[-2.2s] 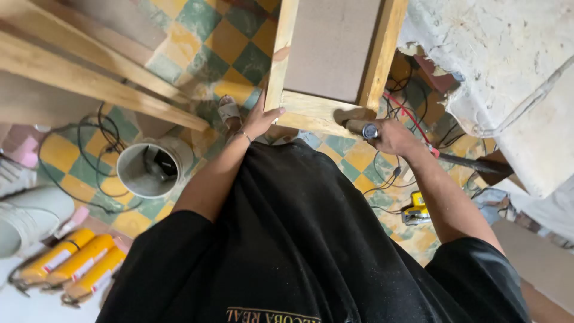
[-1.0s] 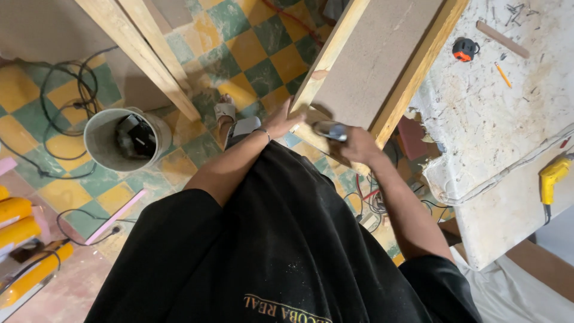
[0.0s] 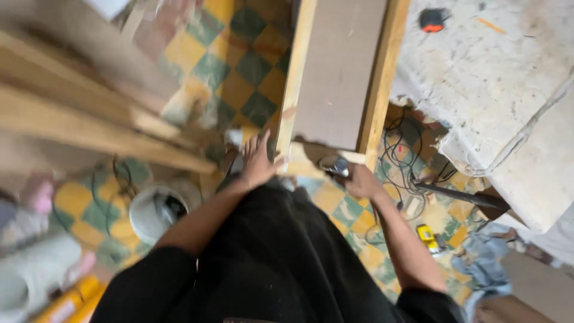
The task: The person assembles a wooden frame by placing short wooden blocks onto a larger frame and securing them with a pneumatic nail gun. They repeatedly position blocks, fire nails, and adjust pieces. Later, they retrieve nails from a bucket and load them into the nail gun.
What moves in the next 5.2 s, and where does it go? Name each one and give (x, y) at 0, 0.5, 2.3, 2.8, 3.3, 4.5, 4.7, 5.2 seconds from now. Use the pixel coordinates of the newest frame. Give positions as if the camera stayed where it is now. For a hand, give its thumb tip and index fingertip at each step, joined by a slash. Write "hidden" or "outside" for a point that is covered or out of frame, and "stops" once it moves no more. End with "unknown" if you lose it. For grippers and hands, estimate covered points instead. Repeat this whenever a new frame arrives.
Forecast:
pneumatic nail gun with red hose: (338, 168) (387, 126) hidden hidden hidden (294, 67) (296, 86) (283, 202)
long wooden frame with backing panel: (339, 76) (347, 29) stops
small strip of metal staples: hidden hidden hidden outside outside (341, 20) (345, 43) (350, 171)
left hand: (286, 158)/(268, 129) (354, 107)/(340, 115) outside outside outside (326, 28)/(335, 30) (328, 51)/(333, 52) (354, 162)/(345, 177)
right hand: (330, 180)/(337, 179) (379, 145)/(362, 136) unknown

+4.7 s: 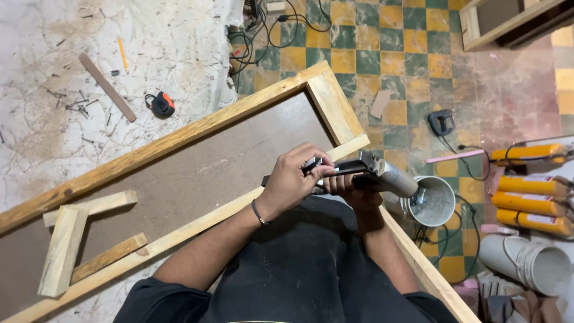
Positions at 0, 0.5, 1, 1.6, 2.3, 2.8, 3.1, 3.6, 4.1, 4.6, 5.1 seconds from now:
pneumatic nail gun with red hose: (363, 175) (429, 133) (489, 52) (433, 11) (310, 72) (313, 82) (316, 97) (326, 110) (327, 120) (340, 1) (262, 19)
long wooden frame with backing panel: (161, 199) (161, 199) (161, 199) (161, 199) (277, 134) (268, 138) (258, 140) (245, 143) (240, 146) (213, 150) (179, 121)
small strip of metal staples: (316, 162) (417, 90) (524, 14) hidden hidden hidden hidden hidden hidden hidden hidden
left hand: (334, 171)/(330, 166) (413, 92)/(420, 90) (528, 26)/(524, 12) (421, 42)/(390, 25) (344, 138)/(339, 155) (359, 129)/(339, 164) (357, 131)/(337, 164) (349, 137)/(331, 158) (330, 165)/(326, 164) (304, 117)/(309, 135) (296, 61)/(286, 65)
right hand: (355, 195)/(352, 190) (452, 135)/(443, 138) (550, 35)/(527, 48) (463, 6)/(457, 19) (328, 64)/(316, 72) (334, 79)/(324, 85) (341, 94)/(331, 92) (353, 110)/(341, 105) (354, 112)/(341, 109) outside (275, 12)/(249, 7)

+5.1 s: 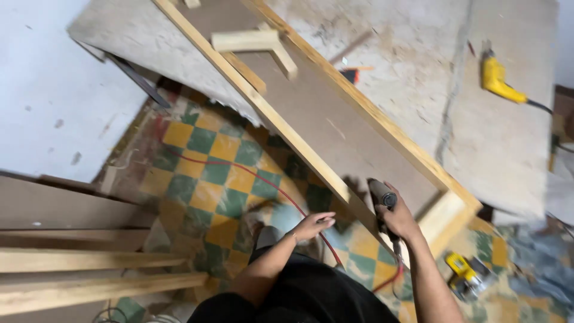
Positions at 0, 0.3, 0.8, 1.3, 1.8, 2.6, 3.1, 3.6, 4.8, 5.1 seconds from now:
pneumatic nail gun with red hose: (383, 202) (345, 168) (338, 177) (338, 177) (338, 177) (349, 149) (358, 129) (286, 89) stops
long wooden frame with backing panel: (314, 112) (314, 112) (282, 91) (309, 123) (347, 135) (339, 135) (310, 122) stops
short pale wooden block: hidden outside outside outside outside outside (213, 75) (168, 29) (138, 7) (135, 29)
left hand: (332, 224)/(334, 215) (261, 177)/(262, 174) (260, 26)/(267, 25) (261, 30)/(275, 23) (313, 85)/(322, 76) (193, 99)/(182, 79) (219, 102)/(230, 95) (179, 54)/(181, 49) (164, 34)/(171, 52) (166, 55)/(161, 68)
right hand: (375, 205)/(385, 182) (325, 162)/(343, 151) (330, 177)/(317, 190) (350, 188)/(340, 194) (461, 181)/(496, 193) unknown

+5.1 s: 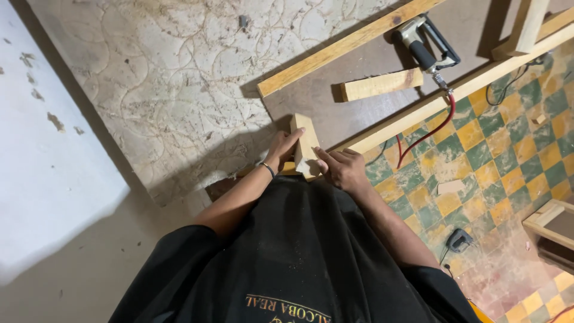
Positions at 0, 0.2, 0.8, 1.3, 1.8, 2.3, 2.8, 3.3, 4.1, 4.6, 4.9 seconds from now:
short pale wooden block: (306, 144) (316, 142) (427, 67) (442, 52) stops
short wooden block with dark knot: (382, 84) (382, 84) (390, 80) (325, 104) (289, 130) (286, 126) (287, 130) (284, 129) (281, 127) (284, 126) (285, 124)
left hand: (302, 129)/(295, 142) (313, 122)/(306, 142) (373, 98)/(382, 70) (316, 116)/(324, 117) (300, 120)/(266, 103) (295, 121)/(258, 99) (290, 118)/(259, 100) (286, 116)/(256, 95) (284, 111)/(253, 96) (286, 164)/(301, 150) (304, 159)/(305, 158)
right hand: (320, 163)/(316, 150) (331, 151)/(326, 142) (408, 99)/(424, 86) (374, 114)/(369, 101) (306, 168)/(307, 139) (299, 172)/(306, 140) (304, 172)/(303, 139) (308, 173)/(299, 141) (296, 175)/(300, 142) (307, 170)/(302, 149) (309, 162)/(314, 154)

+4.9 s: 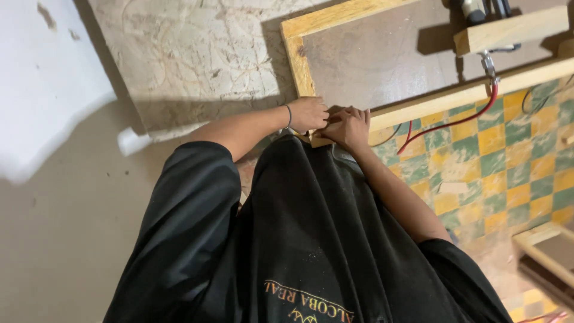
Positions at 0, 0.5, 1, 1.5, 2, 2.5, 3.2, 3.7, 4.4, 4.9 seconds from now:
pneumatic nail gun with red hose: (484, 13) (484, 13) (484, 13) (482, 14) (425, 45) (343, 129) (339, 130) (334, 134) (294, 118) (295, 127)
long wooden frame with backing panel: (439, 49) (439, 49) (439, 49) (439, 49) (462, 32) (467, 26) (474, 29) stops
short wooden block with dark knot: (305, 81) (301, 82) (303, 81) (298, 83) (305, 86) (311, 84) (317, 75) (321, 74) (316, 120) (312, 131)
left hand: (316, 125)/(317, 123) (316, 124)/(312, 124) (315, 129)/(314, 124) (307, 136)/(321, 117) (336, 139)/(300, 114) (319, 136)/(311, 127) (315, 123)/(319, 123) (319, 121)/(322, 122) (323, 137)/(306, 136) (319, 139)/(301, 142)
right hand: (321, 129)/(328, 120) (318, 132)/(324, 131) (335, 122)/(335, 116) (456, 42)/(495, 5) (429, 70)/(435, 51) (351, 141)/(353, 125) (347, 145)/(354, 128) (342, 146)/(347, 132) (281, 125)/(275, 110) (287, 136)/(294, 131)

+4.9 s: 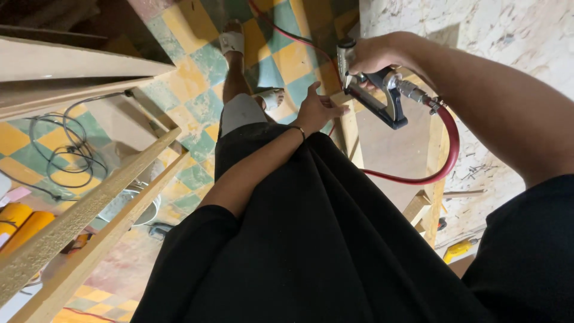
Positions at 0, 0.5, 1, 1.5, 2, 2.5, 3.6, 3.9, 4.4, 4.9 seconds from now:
pneumatic nail gun with red hose: (370, 83) (373, 87) (422, 132) (450, 137) (466, 92) (462, 90) (532, 36) (473, 47) (465, 49) (496, 46)
short wooden block with dark knot: (345, 100) (369, 91) (393, 81) (407, 76) (404, 82) (405, 76) (400, 84) (393, 85) (387, 85) (387, 84)
left hand: (347, 112)/(316, 84) (315, 96)/(290, 58) (404, 83)/(415, 50) (404, 83)/(432, 52) (407, 87)/(432, 53) (408, 86)/(436, 48) (391, 94)/(419, 59) (392, 91)/(416, 60) (390, 90)/(412, 61) (385, 96)/(408, 62)
right hand: (355, 72)/(361, 81) (348, 83)/(357, 92) (407, 147)/(414, 127) (429, 139)/(435, 135) (452, 107)/(458, 86) (449, 108)/(457, 79) (514, 27)/(517, 32) (449, 43)/(462, 25) (450, 39)/(456, 25) (480, 42)/(491, 27)

